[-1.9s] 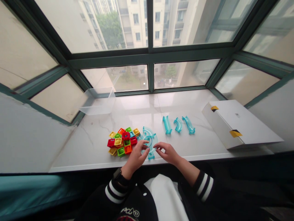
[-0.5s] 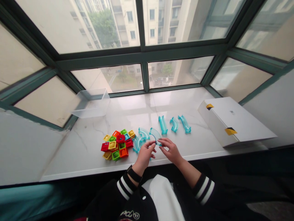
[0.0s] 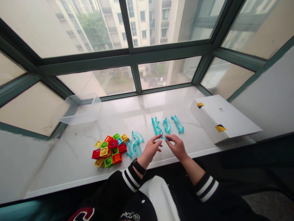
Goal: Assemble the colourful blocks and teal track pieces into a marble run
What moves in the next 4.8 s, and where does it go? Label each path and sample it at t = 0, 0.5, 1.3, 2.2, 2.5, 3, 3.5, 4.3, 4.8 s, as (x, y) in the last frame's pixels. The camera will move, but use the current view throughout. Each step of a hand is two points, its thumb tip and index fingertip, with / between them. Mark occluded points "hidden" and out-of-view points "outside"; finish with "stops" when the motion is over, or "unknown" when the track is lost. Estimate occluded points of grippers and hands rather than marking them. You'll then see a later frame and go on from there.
teal curved track piece: (162, 129) (168, 124) stops
left hand: (163, 140)/(162, 135) (172, 133)/(168, 126) (173, 132)/(166, 125) (172, 133)/(165, 126) (173, 133)/(165, 126) (173, 135)/(165, 127) (146, 138)/(146, 133) (128, 157)/(129, 152) (135, 158)/(133, 150)
right hand: (167, 140)/(165, 136) (173, 130)/(171, 128) (171, 129)/(170, 128) (170, 129)/(169, 129) (170, 129)/(169, 129) (170, 130)/(168, 128) (170, 135)/(170, 135) (153, 156)/(151, 154) (146, 162)/(144, 157)

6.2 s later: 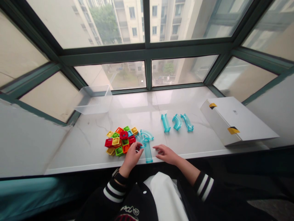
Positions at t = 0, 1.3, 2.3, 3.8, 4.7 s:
teal curved track piece: (144, 138) (143, 137) (147, 144) (150, 146) (165, 137)
teal straight track piece: (148, 152) (152, 146) (153, 148) stops
left hand: (143, 148)/(143, 147) (141, 145)/(138, 146) (140, 146)/(137, 150) (142, 143)/(141, 141) (158, 138)/(156, 132)
right hand: (156, 157)/(152, 149) (156, 157)/(152, 149) (158, 155)/(152, 148) (160, 149)/(157, 146) (175, 143)/(174, 141)

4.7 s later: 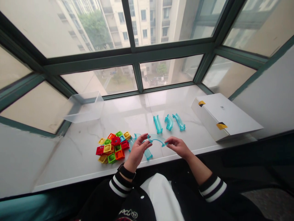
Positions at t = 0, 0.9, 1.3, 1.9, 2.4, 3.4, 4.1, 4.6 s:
teal curved track piece: (157, 139) (171, 123) stops
left hand: (149, 141)/(147, 135) (172, 136)/(170, 126) (173, 131)/(170, 122) (173, 131)/(169, 122) (174, 131)/(169, 122) (157, 122)/(157, 117) (129, 147)/(131, 144) (137, 154)/(138, 148)
right hand: (166, 145)/(166, 143) (174, 129)/(174, 129) (174, 126)/(172, 126) (173, 126)/(171, 126) (172, 126)/(170, 124) (178, 127)/(175, 122) (165, 147)/(160, 145) (153, 155)/(149, 151)

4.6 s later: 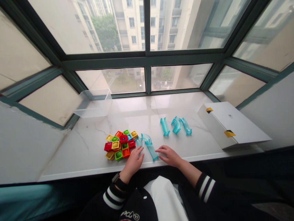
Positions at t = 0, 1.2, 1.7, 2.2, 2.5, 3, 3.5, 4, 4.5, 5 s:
teal straight track piece: (152, 150) (155, 149) (156, 148) (158, 148) (160, 148) (164, 147) (158, 145) (157, 144) (164, 128) (165, 125)
teal curved track piece: (140, 142) (141, 144) (148, 147) stops
left hand: (143, 154)/(144, 148) (146, 157)/(146, 150) (149, 157)/(150, 151) (151, 155)/(152, 144) (152, 154)/(153, 140) (148, 153)/(152, 142) (150, 140)/(149, 139) (149, 136)/(148, 136) (163, 142)/(162, 135) (167, 138)/(166, 131)
right hand: (160, 156)/(155, 152) (163, 155)/(159, 154) (162, 158)/(160, 152) (163, 158)/(163, 154) (167, 158)/(166, 154) (173, 155)/(171, 152) (166, 155)/(164, 150) (167, 150)/(162, 151) (171, 138)/(167, 136) (171, 132)/(167, 129)

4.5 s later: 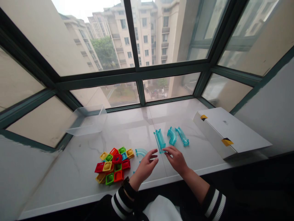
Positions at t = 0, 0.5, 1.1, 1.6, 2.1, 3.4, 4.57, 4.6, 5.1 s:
left hand: (158, 158)/(157, 150) (162, 153)/(161, 144) (163, 151)/(161, 143) (163, 151)/(161, 142) (164, 152)/(162, 143) (164, 154)/(161, 143) (141, 167)/(142, 160) (141, 169)/(142, 161) (146, 177)/(147, 165)
right hand: (167, 152)/(162, 150) (167, 145)/(162, 142) (166, 143)/(162, 141) (166, 143)/(162, 141) (166, 144)/(162, 141) (166, 145)/(162, 142) (153, 164)/(148, 156) (153, 164)/(148, 156) (155, 164)/(151, 158)

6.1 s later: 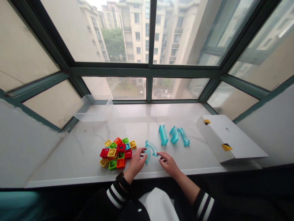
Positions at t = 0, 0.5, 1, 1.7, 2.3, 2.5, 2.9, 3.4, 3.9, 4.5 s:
teal curved track piece: (152, 147) (151, 144) (150, 144) (157, 156) (155, 145) (158, 144) (168, 140) (178, 135) (177, 132) (176, 133)
left hand: (147, 154)/(147, 150) (153, 156)/(152, 150) (150, 153)/(149, 150) (153, 158)/(155, 156) (153, 153)/(153, 149) (156, 153)/(157, 148) (166, 152)/(167, 144) (178, 147)/(179, 139) (179, 141)/(177, 134) (179, 142)/(174, 133)
right hand: (160, 160)/(156, 153) (159, 162)/(154, 152) (158, 164)/(152, 155) (162, 155)/(160, 148) (157, 161)/(154, 155) (159, 158)/(157, 154) (171, 152)/(169, 150) (182, 144)/(180, 142) (181, 138)/(178, 135) (179, 138)/(176, 135)

